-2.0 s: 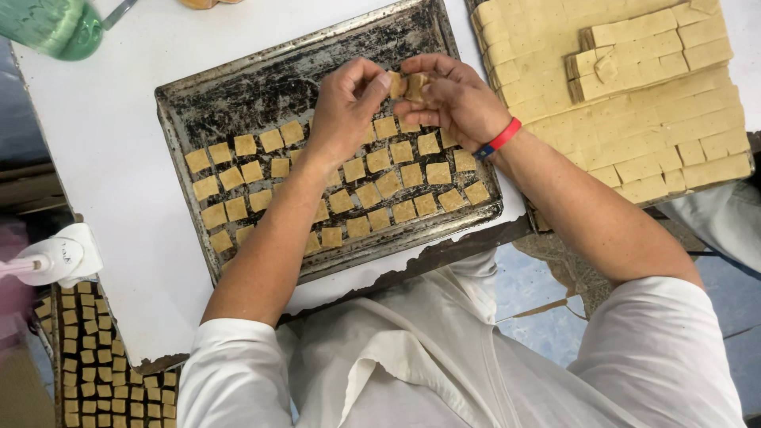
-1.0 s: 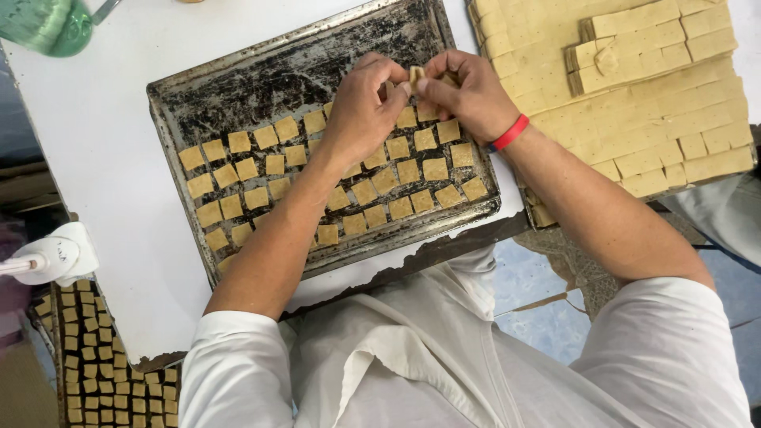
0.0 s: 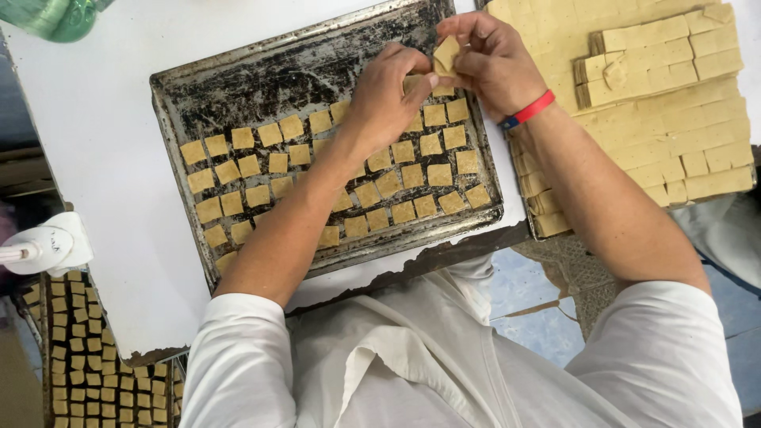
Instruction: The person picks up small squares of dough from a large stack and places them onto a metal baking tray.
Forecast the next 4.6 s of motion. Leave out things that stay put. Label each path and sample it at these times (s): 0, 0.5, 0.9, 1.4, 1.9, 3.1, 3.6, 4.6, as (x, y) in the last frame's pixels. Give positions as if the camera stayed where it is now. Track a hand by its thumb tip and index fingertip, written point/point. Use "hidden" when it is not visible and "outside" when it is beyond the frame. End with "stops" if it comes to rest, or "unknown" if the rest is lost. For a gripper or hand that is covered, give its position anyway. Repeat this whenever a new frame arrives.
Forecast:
small stack of dough squares: (446, 56) (449, 39) (433, 57) (421, 32) (433, 58) hidden hidden hidden
dough square: hidden (408, 58) (404, 61) (377, 49) (385, 70) (410, 64) stops
left hand: (433, 85)/(425, 83) (401, 71)/(399, 73) (400, 70)/(396, 75) (379, 59)/(375, 65) (388, 85)/(379, 58) (182, 127)/(177, 114) (188, 131)/(188, 127) (190, 130)/(191, 122)
right hand: (454, 61)/(441, 30) (455, 39)/(458, 30) (440, 59)/(443, 50) (427, 42)/(436, 45) (434, 62)/(435, 45) (630, 61)/(637, 47) outside (628, 49)/(630, 30)

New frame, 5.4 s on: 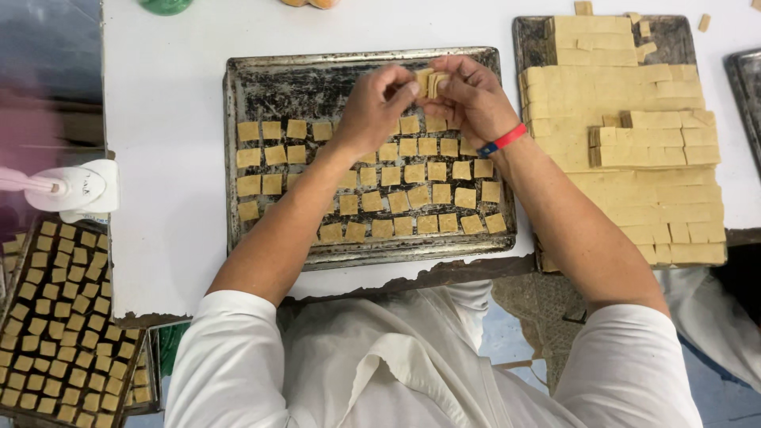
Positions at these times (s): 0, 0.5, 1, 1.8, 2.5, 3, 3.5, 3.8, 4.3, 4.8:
small stack of dough squares: (432, 84) (425, 76) (415, 103) (390, 87) (375, 103) (405, 105) (371, 120) (381, 82) (367, 95) hidden
left hand: (417, 87)/(413, 95) (399, 82)/(393, 87) (393, 112)/(383, 98) (385, 88)/(381, 98) (353, 114)/(346, 101) (309, 98)/(302, 87) (277, 119)/(266, 107) (266, 102)/(255, 87) (262, 100)/(252, 86) (258, 103)/(252, 88)
right hand: (442, 81)/(434, 69) (418, 80)/(424, 82) (416, 110)/(419, 93) (400, 87)/(402, 87) (381, 112)/(381, 97) (402, 102)/(395, 84) (365, 117)/(362, 111) (387, 79)/(386, 71) (369, 100)/(363, 88) (634, 71)/(635, 55)

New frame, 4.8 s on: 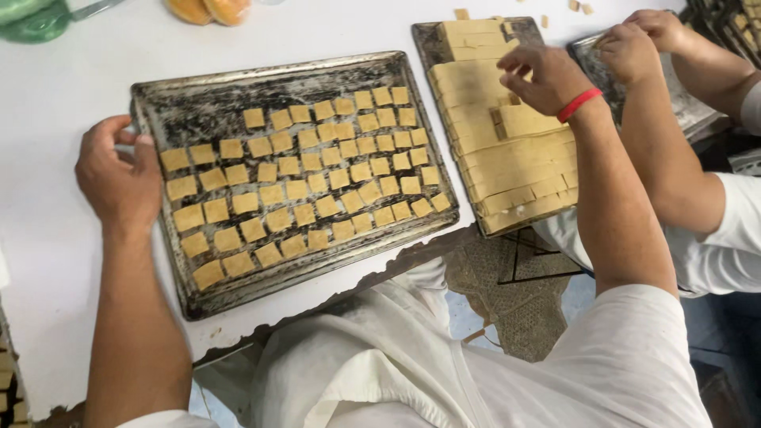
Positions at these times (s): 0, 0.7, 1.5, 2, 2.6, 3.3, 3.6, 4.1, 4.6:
small stack of dough squares: hidden (505, 121) (475, 40) (241, 102) (212, 109) (224, 131) (242, 123) stops
left hand: (143, 145)/(132, 129) (138, 144)/(125, 128) (131, 114)/(122, 89) (231, 103)/(230, 101) (187, 116)/(193, 120) (191, 145)/(184, 140) (216, 150)/(202, 128) (214, 155)/(200, 133) (222, 153)/(204, 130)
right hand: (506, 79)/(504, 66) (512, 123)/(511, 111) (493, 33)/(482, 40) (241, 81)/(221, 90) (197, 116)/(200, 116) (218, 140)/(220, 140) (236, 137)/(237, 131) (241, 139)/(242, 135) (234, 139)/(241, 132)

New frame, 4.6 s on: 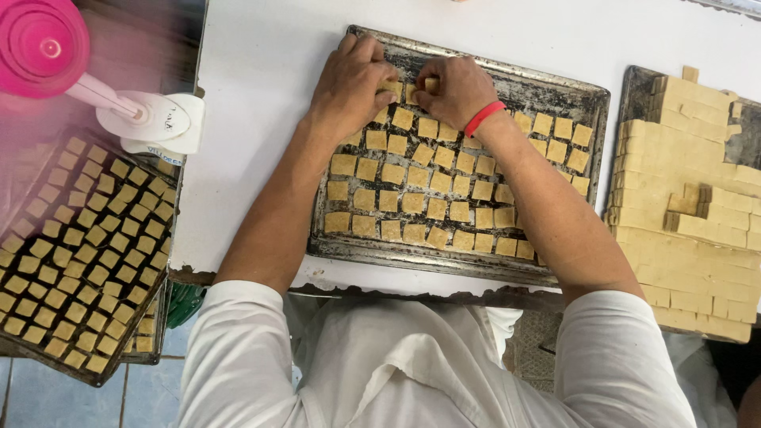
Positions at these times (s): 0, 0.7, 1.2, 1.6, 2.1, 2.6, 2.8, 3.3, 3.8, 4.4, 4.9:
small stack of dough squares: (428, 86) (379, 78) (417, 48) (411, 42) (437, 55) (422, 55) (415, 69) (445, 66) (445, 60) (451, 67) (472, 81)
left hand: (397, 103)/(394, 76) (343, 70)/(340, 67) (365, 49)/(368, 48) (400, 51)/(397, 49) (391, 44)/(387, 50) (391, 56)/(385, 56) (393, 85)/(385, 66) (434, 68)/(429, 67) (440, 50)/(436, 64) (438, 64)/(429, 62) (437, 68)/(433, 51)
right hand: (414, 95)/(422, 91) (372, 85)/(378, 76) (418, 47)/(405, 38) (411, 49)/(410, 38) (424, 51)/(424, 60) (425, 61)/(430, 63) (412, 74)/(422, 62) (449, 60)/(447, 26) (461, 51)/(453, 56) (454, 74)/(462, 75) (478, 76)/(471, 67)

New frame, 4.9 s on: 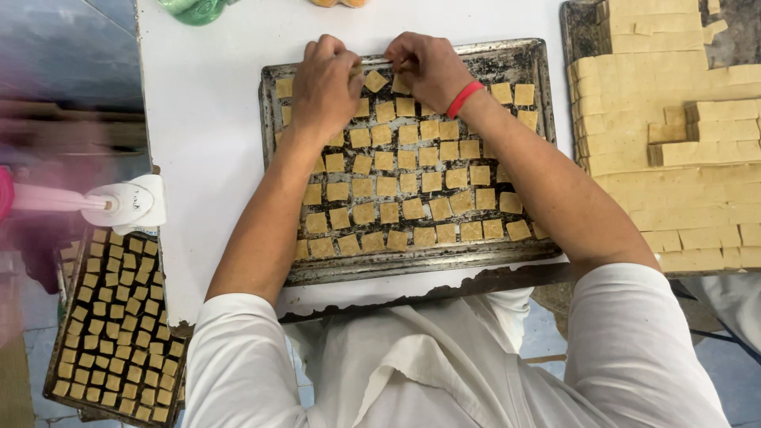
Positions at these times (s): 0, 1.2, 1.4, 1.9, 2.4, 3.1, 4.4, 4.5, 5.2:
worn metal baking tray: (410, 160) (410, 160) (410, 160) (410, 160) (410, 160) (386, 168) (378, 179) stops
small stack of dough squares: (402, 81) (420, 76) (420, 75) (419, 79) hidden hidden hidden hidden hidden
left hand: (364, 82)/(355, 69) (395, 97)/(389, 79) (394, 95)/(392, 74) (286, 72)/(278, 61) (300, 110)/(296, 98) (348, 100)/(342, 77) (224, 105)/(221, 77) (223, 106)/(220, 79) (225, 106)/(216, 85)
right hand: (406, 73)/(395, 69) (422, 83)/(437, 71) (423, 87)/(427, 70) (420, 84)/(431, 67) (503, 144)/(511, 127) (514, 185)/(528, 157) (595, 137)/(609, 100) (654, 114)/(659, 84) (672, 105)/(664, 91)

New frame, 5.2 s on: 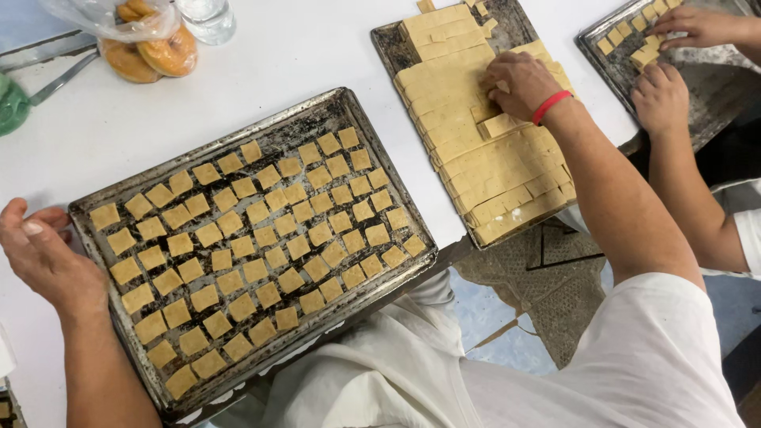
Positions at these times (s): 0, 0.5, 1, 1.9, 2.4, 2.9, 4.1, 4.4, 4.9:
dough square: hidden hidden hidden (486, 119) (483, 127) (357, 104) (325, 128) stops
left hand: (42, 230)/(26, 207) (41, 216)/(29, 196) (19, 217)/(4, 202) (26, 249)/(58, 246) (35, 243)/(54, 244) (34, 192)/(9, 171) (259, 170)/(250, 150) (293, 180)/(287, 160) (314, 192)/(307, 171)
right hand: (492, 95)/(483, 86) (494, 87)/(491, 75) (269, 147)/(267, 142) (493, 115)/(487, 106) (493, 124)/(491, 118) (374, 99)/(370, 93) (478, 91)/(475, 72) (500, 131)/(484, 117) (494, 125)/(493, 116)

